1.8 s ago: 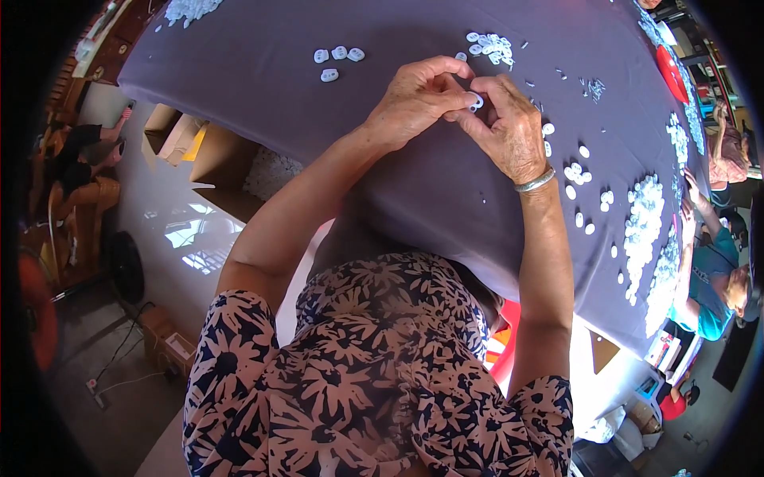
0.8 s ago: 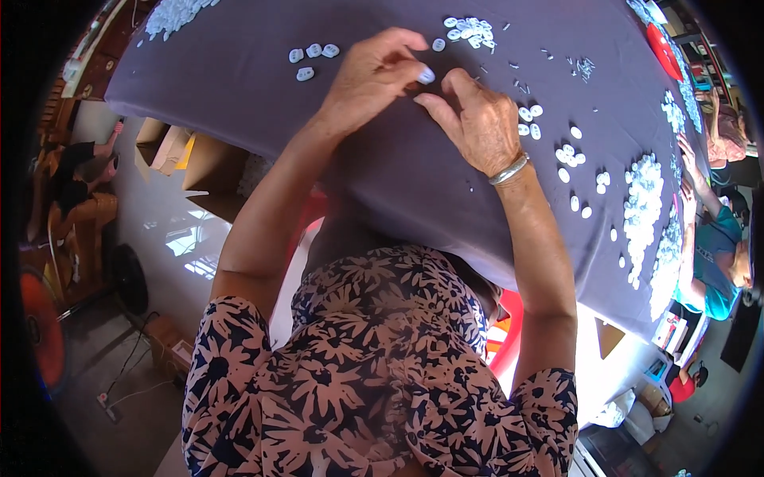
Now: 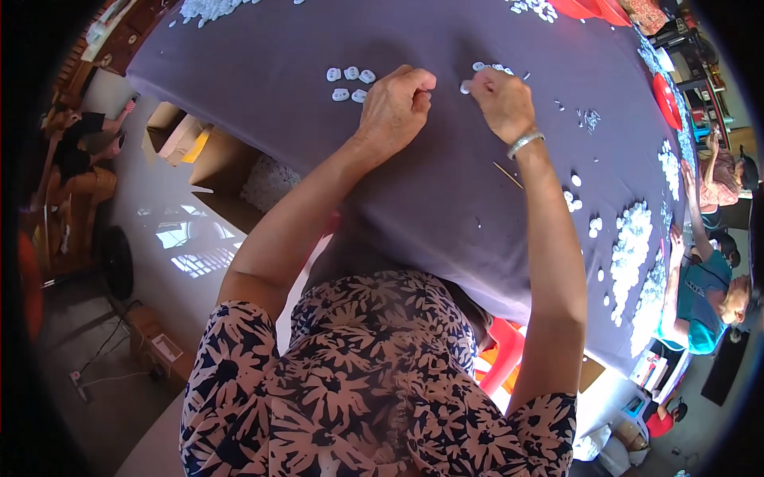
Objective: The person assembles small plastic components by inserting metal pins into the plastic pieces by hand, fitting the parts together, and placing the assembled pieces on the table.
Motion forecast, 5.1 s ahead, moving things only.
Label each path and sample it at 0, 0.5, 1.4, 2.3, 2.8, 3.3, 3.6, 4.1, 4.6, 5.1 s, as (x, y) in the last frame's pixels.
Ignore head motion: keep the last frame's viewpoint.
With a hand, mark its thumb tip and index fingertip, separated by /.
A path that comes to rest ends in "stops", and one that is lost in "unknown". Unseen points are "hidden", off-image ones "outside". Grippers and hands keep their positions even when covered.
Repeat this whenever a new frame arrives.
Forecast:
white oval plastic shell: (466, 87) (462, 98) (455, 119) (455, 119) hidden hidden hidden hidden hidden hidden
small white plastic insert: hidden hidden hidden (486, 124) (484, 125) (481, 119) (480, 114) (504, 124) stops
left hand: (424, 94)/(430, 86) (423, 93)/(429, 86) (428, 100)/(435, 92) (431, 97)/(438, 90) (473, 122)/(483, 115) (477, 120)/(487, 110) (475, 113)/(476, 108) (500, 118)/(501, 115) (498, 120)/(499, 105) (497, 121)/(498, 111)
right hand: (474, 83)/(478, 80) (454, 117)/(463, 112) (520, 107)/(521, 108) (492, 117)/(494, 113) (522, 113)/(521, 105) (524, 115)/(523, 107) (521, 110)/(520, 107) (516, 112)/(511, 106) (513, 124)/(502, 110) (508, 127)/(499, 115)

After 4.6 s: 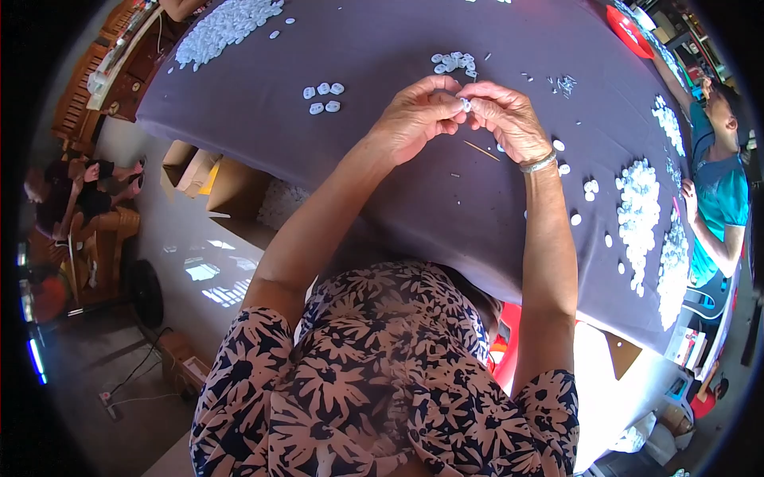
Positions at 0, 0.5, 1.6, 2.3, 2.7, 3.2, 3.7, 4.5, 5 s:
small white plastic insert: (466, 105) (464, 106) (457, 109) (462, 106) (461, 111) (458, 112) (455, 110) (451, 109) (435, 115)
left hand: (459, 101)/(460, 88) (457, 102)/(458, 94) (454, 109)/(452, 90) (457, 105)/(452, 81) (457, 111)/(449, 87) (454, 112)/(441, 88) (450, 110)/(430, 89) (447, 108)/(424, 93) (430, 114)/(413, 100)
right hand: (475, 102)/(462, 92) (469, 105)/(459, 97) (463, 110)/(459, 106) (473, 102)/(466, 97) (466, 95)/(462, 92) (458, 98)/(456, 96) (455, 98)/(453, 97) (468, 93)/(454, 84) (578, 69)/(555, 60)

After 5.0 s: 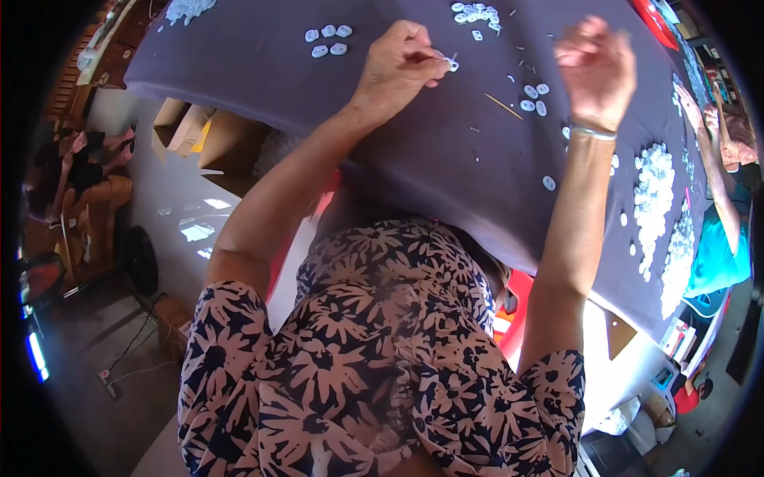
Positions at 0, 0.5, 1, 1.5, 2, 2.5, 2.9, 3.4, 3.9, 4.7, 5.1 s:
white oval plastic shell: hidden (439, 58) (440, 58) (456, 49) (447, 56) (445, 57) (445, 57) (440, 64) (438, 60) (436, 67) (439, 79)
small white plastic insert: (452, 66) (420, 55) (424, 56) (439, 66) (444, 75) (443, 74) (444, 74) (445, 74) (440, 67) hidden hidden
small metal pin: (455, 56) (419, 46) (423, 46) (441, 56) (445, 66) (443, 66) (443, 65) hidden hidden hidden hidden
left hand: (447, 64)/(428, 48) (413, 57)/(396, 42) (417, 56)/(401, 41) (430, 65)/(417, 46) (435, 71)/(422, 50) (436, 72)/(425, 50) (436, 73)/(423, 49) (437, 73)/(424, 49) (432, 66)/(413, 40) (433, 64)/(425, 42) (429, 73)/(442, 50)
right hand: (612, 40)/(588, 26) (499, 70)/(494, 66) (453, 56)/(453, 51) (456, 58)/(456, 51) (455, 51)/(449, 47) (454, 52)/(448, 48) (454, 53)/(448, 47) (448, 56)/(444, 53) (440, 72)/(437, 58) (433, 78)/(438, 55) (429, 86)/(449, 77)

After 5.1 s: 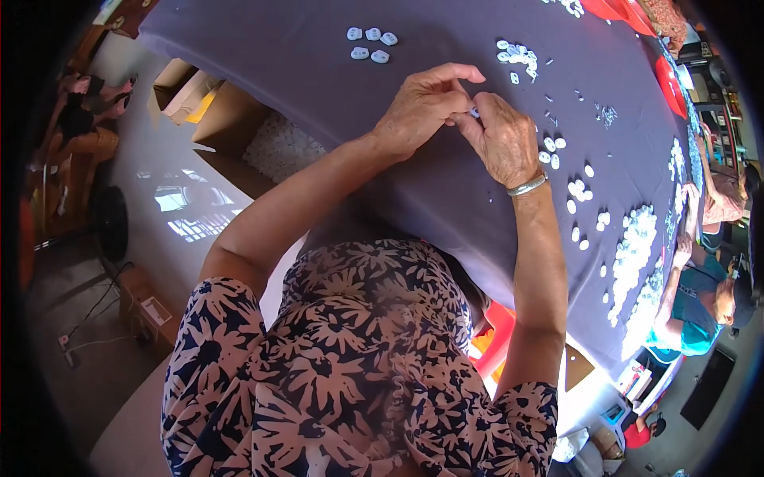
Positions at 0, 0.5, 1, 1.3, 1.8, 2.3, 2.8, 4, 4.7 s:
left hand: (465, 103)/(482, 84) (456, 103)/(476, 86) (399, 43)/(399, 38) (370, 21)/(364, 12) (419, 49)/(407, 20) (398, 26)/(391, 19) (414, 38)/(402, 25) (464, 67)/(474, 52) (454, 70)/(472, 58)
right hand: (459, 115)/(481, 111) (448, 114)/(468, 118) (464, 108)/(489, 118) (461, 104)/(481, 116) (458, 112)/(477, 119) (457, 104)/(477, 112) (507, 135)/(510, 131) (507, 65)/(513, 54) (522, 110)/(523, 100)

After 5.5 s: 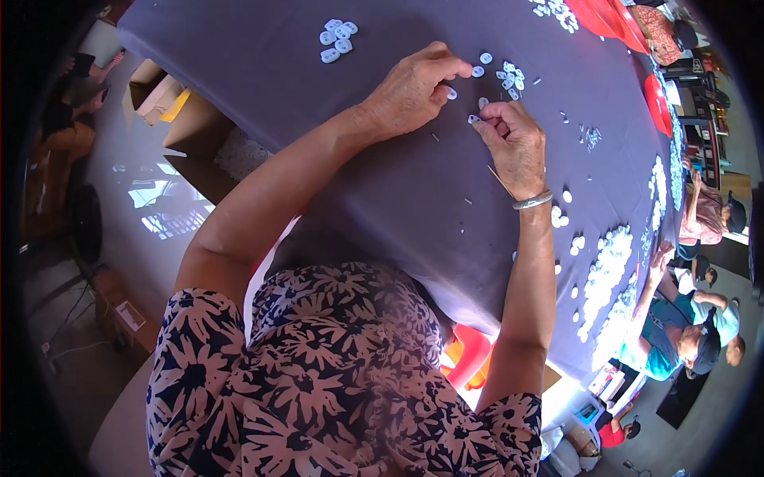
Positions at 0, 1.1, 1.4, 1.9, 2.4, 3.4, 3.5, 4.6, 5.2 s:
small white plastic insert: (474, 119) (481, 138) (482, 130) (486, 140) (475, 126) (476, 142) (476, 143) (470, 135) (446, 86)
left hand: (448, 86)/(468, 74) (476, 130)/(480, 106) (475, 125)/(482, 97) (479, 138)/(488, 102) (471, 126)/(474, 102) (472, 141)/(471, 105) (471, 141)/(471, 105) (467, 135)/(458, 97) (441, 87)/(436, 60)
right hand: (480, 125)/(485, 116) (488, 138)/(487, 127) (487, 135)/(482, 116) (486, 139)/(489, 142) (483, 158)/(486, 154) (487, 133)/(483, 126) (487, 134)/(482, 127) (482, 128)/(473, 126) (510, 124)/(499, 121)

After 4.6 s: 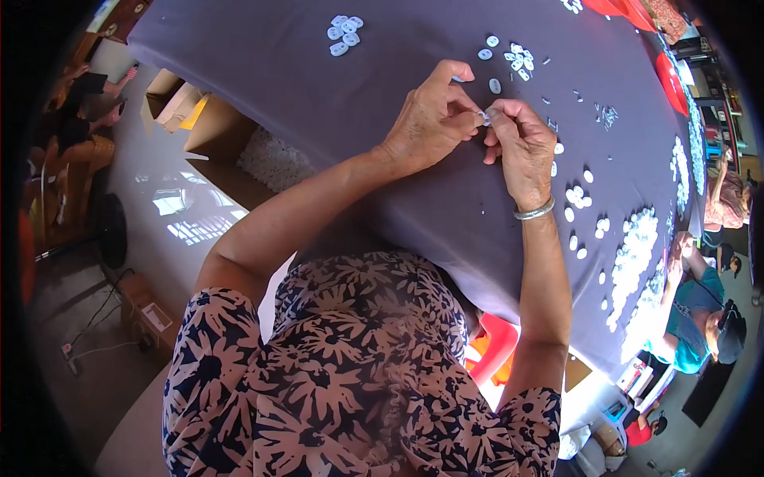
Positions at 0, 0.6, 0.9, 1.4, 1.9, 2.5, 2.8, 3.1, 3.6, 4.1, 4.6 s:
white oval plastic shell: hidden (460, 77) (460, 77) (460, 77) (462, 80) (462, 78) (484, 67) (481, 73) (476, 75) (473, 77) (466, 78)
small white plastic insert: (485, 118) (456, 71) (438, 59) (440, 58) (440, 55) (442, 56) (466, 79) (465, 86) stops
small metal pin: hidden (458, 61) (439, 50) (444, 49) (442, 46) (444, 46) (471, 71) (470, 79) (469, 82) (469, 83) hidden
left hand: (482, 117)/(469, 81) (451, 72)/(444, 47) (427, 57)/(420, 37) (433, 59)/(424, 36) (430, 55)/(421, 33) (431, 55)/(421, 34) (456, 77)/(450, 49) (455, 84)/(452, 53) (454, 85)/(454, 54) (457, 86)/(457, 55) (454, 80)/(444, 46)
right hand: (496, 110)/(487, 108) (524, 104)/(512, 102) (524, 106)/(520, 100) (477, 75)/(473, 66) (474, 85)/(466, 68) (475, 81)/(466, 71) (487, 69)/(484, 60) (487, 73)/(485, 62) (483, 77)/(481, 65) (480, 75)/(478, 63) (469, 77)/(468, 69)

